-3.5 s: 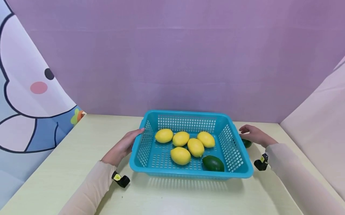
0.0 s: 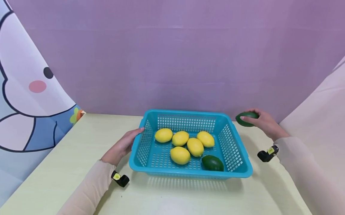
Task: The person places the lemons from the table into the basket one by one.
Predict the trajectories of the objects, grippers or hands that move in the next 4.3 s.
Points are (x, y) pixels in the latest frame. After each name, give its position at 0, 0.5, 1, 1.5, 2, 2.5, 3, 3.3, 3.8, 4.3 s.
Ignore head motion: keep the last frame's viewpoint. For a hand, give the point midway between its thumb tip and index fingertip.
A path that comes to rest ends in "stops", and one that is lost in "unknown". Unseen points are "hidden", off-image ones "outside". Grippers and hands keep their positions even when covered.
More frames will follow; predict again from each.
dark green lemon: (247, 119) (240, 116) (233, 115) (230, 113) (224, 112) (217, 115) (208, 119) (203, 122) (194, 126) (187, 129)
right hand: (243, 116) (236, 112) (229, 112) (225, 110) (219, 109) (211, 112) (202, 117) (197, 120) (187, 125) (180, 129)

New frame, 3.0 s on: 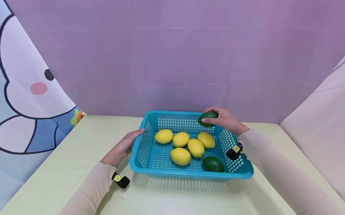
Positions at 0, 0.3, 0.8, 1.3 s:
dark green lemon: (208, 119) (203, 123) (195, 127) (188, 130)
right hand: (202, 117) (197, 121) (188, 125) (181, 130)

